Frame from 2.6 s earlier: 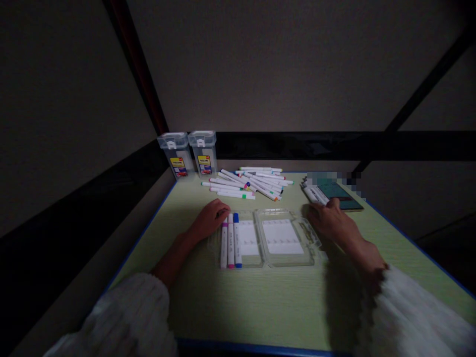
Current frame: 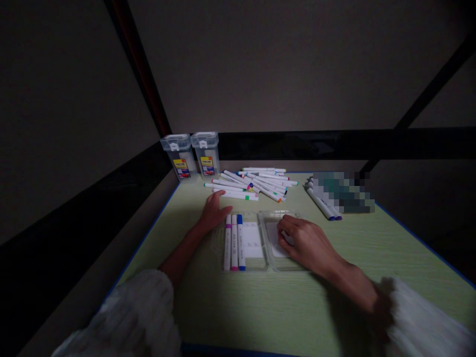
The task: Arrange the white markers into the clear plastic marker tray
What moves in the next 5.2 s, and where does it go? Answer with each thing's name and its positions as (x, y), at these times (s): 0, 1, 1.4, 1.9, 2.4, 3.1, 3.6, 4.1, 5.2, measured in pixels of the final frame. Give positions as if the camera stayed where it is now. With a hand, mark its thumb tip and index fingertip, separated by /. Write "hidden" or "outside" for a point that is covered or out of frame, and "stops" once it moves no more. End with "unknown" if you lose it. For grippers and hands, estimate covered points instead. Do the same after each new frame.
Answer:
white marker with green band: (237, 195) (237, 203) (236, 204) (235, 199) (235, 197) (247, 201) (248, 202) (252, 202) (265, 214)
left hand: (229, 208)/(226, 194) (223, 207)/(225, 205) (224, 206)/(224, 206) (224, 201)/(222, 201) (224, 197)/(223, 201) (229, 199)/(227, 207) (235, 203)/(232, 204) (239, 207)/(233, 207) (257, 237)/(259, 233)
right hand: (284, 235)/(282, 237) (282, 236)/(279, 239) (282, 236)/(280, 240) (283, 237)/(282, 241) (281, 237)/(281, 241) (280, 238)/(278, 241) (278, 236)/(277, 240) (274, 238)/(265, 231) (272, 240)/(259, 212)

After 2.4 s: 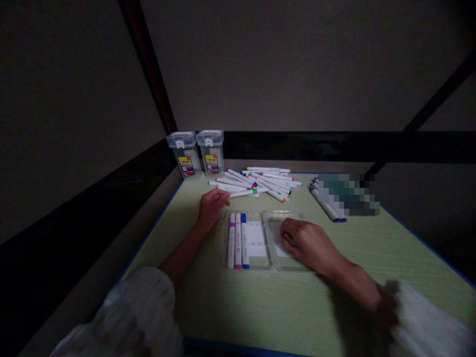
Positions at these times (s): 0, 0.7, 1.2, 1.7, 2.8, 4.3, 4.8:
white marker with green band: (241, 194) (253, 198) (254, 200) (258, 200) (271, 212) (264, 212) (267, 209)
left hand: (229, 194)/(228, 199) (235, 197)/(232, 204) (240, 200)/(237, 202) (245, 205)/(239, 204) (263, 235)/(265, 231) (269, 244)/(278, 240) (258, 230)/(269, 227)
right hand: (286, 236)/(286, 240) (285, 237)/(283, 240) (283, 235)/(282, 239) (280, 237)/(270, 230) (278, 238)/(265, 209) (272, 247)/(259, 221) (271, 245)/(261, 220)

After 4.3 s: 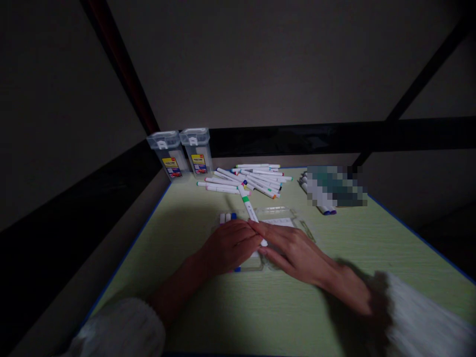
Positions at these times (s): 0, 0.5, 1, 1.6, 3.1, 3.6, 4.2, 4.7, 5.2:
white marker with green band: (252, 214) (255, 211) (250, 223) (249, 227) (242, 241) stops
left hand: (258, 248)/(267, 243) (247, 235)/(257, 230) (228, 203)/(237, 200) (231, 203)/(237, 199) (233, 211)/(239, 210) (236, 216)/(242, 216) stops
right hand: (262, 251)/(248, 224) (261, 248)/(250, 222) (258, 258)/(244, 231) (255, 264)/(244, 237) (244, 277)/(238, 262) (251, 278)/(241, 258) (255, 278)/(243, 264) stops

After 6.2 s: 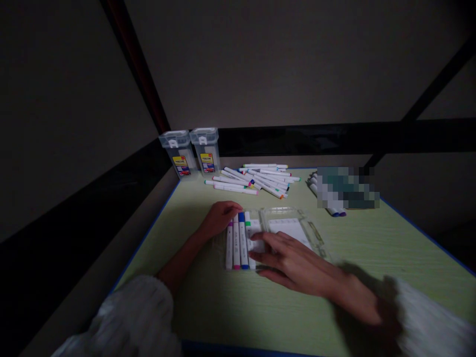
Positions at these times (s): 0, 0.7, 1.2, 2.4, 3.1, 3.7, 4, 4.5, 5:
left hand: (239, 210)/(243, 212) (239, 210)/(244, 210) (230, 204)/(233, 195) (223, 198)/(225, 187) (224, 199)/(225, 189) (224, 199)/(226, 195) (225, 196)/(226, 193) (224, 191)/(222, 189) (220, 187)/(219, 190)

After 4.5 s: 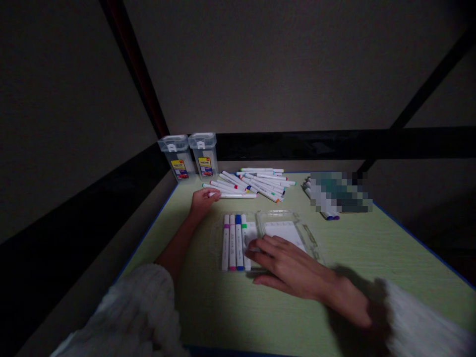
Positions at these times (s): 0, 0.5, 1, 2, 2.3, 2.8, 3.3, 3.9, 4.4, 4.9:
white marker with pink end: (233, 195) (232, 196) (234, 200) (238, 220) (242, 227) (249, 228) (252, 231) (252, 231) (251, 231) (250, 236)
left hand: (221, 194)/(219, 192) (218, 190)/(217, 193) (217, 188)/(217, 196) (222, 190)/(220, 202) (234, 195)/(232, 205) (241, 203)/(235, 201) (241, 204)/(241, 203) (244, 213)/(251, 204) (244, 210)/(250, 204) (246, 213)/(251, 212)
right hand: (255, 282)/(246, 259) (254, 279)/(245, 259) (254, 272)/(248, 256) (262, 251)/(250, 244) (259, 260)/(250, 258) (257, 267)/(252, 263) (256, 267)/(256, 269) (253, 272)/(250, 267) (254, 271)/(249, 269) (254, 277)/(250, 274)

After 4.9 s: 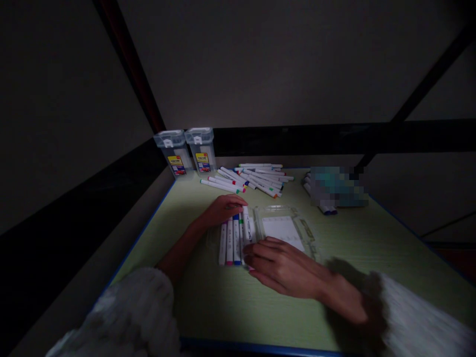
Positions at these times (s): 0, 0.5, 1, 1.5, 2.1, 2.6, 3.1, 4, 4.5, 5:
white marker with pink end: (248, 233) (248, 235) (248, 235) (249, 236) (253, 228) (283, 258) (303, 210) (305, 184) (303, 194) (304, 195)
left hand: (244, 210)/(249, 208) (243, 209)/(248, 205) (242, 210)/(249, 205) (240, 210)/(248, 204) (241, 206)/(249, 199) (258, 226)/(262, 225) (266, 234)/(263, 231) (242, 216)/(244, 216) (232, 211)/(233, 214) (227, 207)/(228, 211)
right hand: (252, 273)/(248, 270) (251, 273)/(251, 267) (252, 272)/(251, 267) (251, 271)/(253, 267) (259, 267)/(256, 252) (273, 247)/(265, 239) (270, 229)/(267, 230) (306, 200)/(314, 208) (307, 206)/(314, 213) (307, 208)/(315, 214)

